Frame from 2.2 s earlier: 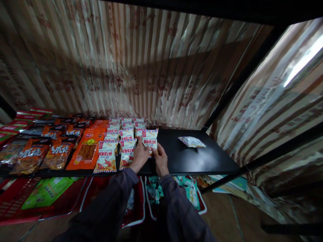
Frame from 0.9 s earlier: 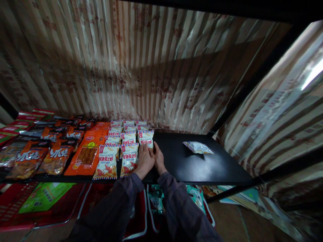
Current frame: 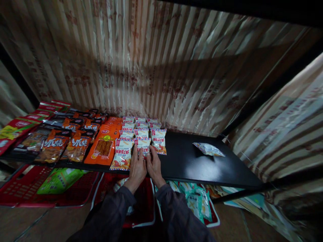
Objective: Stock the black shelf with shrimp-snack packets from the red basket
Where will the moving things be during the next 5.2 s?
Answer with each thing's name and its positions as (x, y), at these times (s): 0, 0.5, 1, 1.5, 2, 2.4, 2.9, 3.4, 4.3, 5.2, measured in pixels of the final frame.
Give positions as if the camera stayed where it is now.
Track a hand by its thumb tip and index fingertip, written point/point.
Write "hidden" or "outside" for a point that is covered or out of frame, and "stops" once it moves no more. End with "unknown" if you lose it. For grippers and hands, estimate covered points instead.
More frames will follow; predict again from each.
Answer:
white shrimp-snack packet: (143, 152) (143, 151) (143, 152) (142, 152) (142, 152) (142, 152) (141, 151) (139, 151) (140, 151) (136, 150)
left hand: (143, 159)/(142, 148) (143, 157)/(140, 146) (144, 156)/(140, 146) (144, 155)/(138, 144) (142, 155)/(141, 145) (142, 156)/(142, 146) (143, 156)/(145, 148) (126, 166)/(122, 154) (127, 159)/(128, 148) (102, 143)/(102, 137)
right hand: (149, 154)/(149, 146) (146, 151)/(149, 144) (146, 151)/(149, 144) (145, 150)/(149, 142) (145, 150)/(149, 142) (145, 151)/(149, 143) (146, 151)/(149, 144) (141, 158)/(144, 148) (140, 158)/(141, 148) (102, 162)/(107, 150)

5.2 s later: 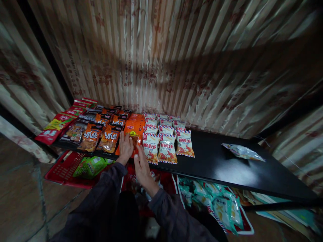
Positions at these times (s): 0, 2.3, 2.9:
left hand: (131, 138)/(130, 133) (135, 143)/(133, 136) (140, 130)/(137, 125)

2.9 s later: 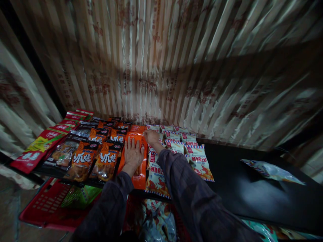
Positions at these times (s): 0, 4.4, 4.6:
left hand: (142, 147)/(138, 141) (138, 158)/(135, 151) (138, 158)/(135, 150)
right hand: (145, 133)/(144, 135) (135, 148)/(136, 139) (136, 145)/(138, 136)

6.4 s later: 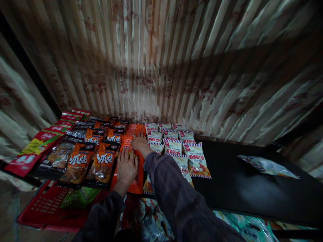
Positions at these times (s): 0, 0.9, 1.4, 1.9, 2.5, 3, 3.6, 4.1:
left hand: (136, 158)/(133, 150) (136, 158)/(133, 151) (131, 160)/(132, 150) (134, 157)/(131, 148) (126, 170)/(126, 159) (124, 172)/(128, 161) (125, 171)/(125, 159) (128, 170)/(125, 159)
right hand: (131, 141)/(134, 134) (132, 140)/(133, 134) (130, 166)/(133, 153) (127, 186)/(132, 170) (129, 176)/(133, 166) (126, 176)/(132, 166) (129, 171)/(134, 161) (130, 171)/(135, 161)

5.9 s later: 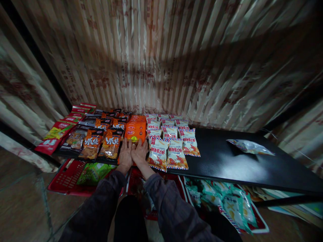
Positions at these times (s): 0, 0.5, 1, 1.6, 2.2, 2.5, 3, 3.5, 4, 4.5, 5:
right hand: (135, 145)/(140, 139) (135, 146)/(140, 139) (131, 157)/(135, 146) (139, 167)/(140, 153) (150, 182)/(145, 165) (165, 209)/(156, 196) (178, 190)/(173, 177) (163, 158)/(160, 150) (161, 158)/(160, 150) (168, 167)/(164, 157) (175, 204)/(170, 194)

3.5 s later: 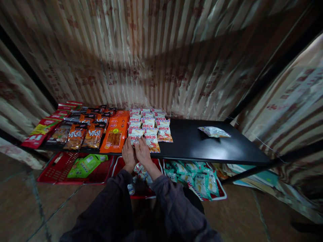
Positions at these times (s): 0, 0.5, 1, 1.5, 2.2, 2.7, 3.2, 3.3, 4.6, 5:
white shrimp-snack packet: hidden hidden hidden hidden (148, 170) (149, 171) (150, 175) (151, 176) (159, 200) (159, 204)
left hand: (133, 145)/(129, 138) (134, 144)/(130, 136) (135, 145)/(130, 136) (139, 180)/(143, 173) (145, 175)/(145, 166) (149, 179)/(150, 172) (148, 173)/(147, 170) (148, 175)/(147, 172) (160, 205)/(159, 192) (159, 208)/(156, 197)
right hand: (136, 142)/(136, 137) (136, 143)/(137, 137) (140, 149)/(139, 142) (151, 182)/(149, 175) (149, 171)/(148, 169) (149, 168)/(148, 168) (155, 173)/(153, 175) (156, 173)/(155, 175) (164, 182)/(165, 183) (164, 184)/(165, 184)

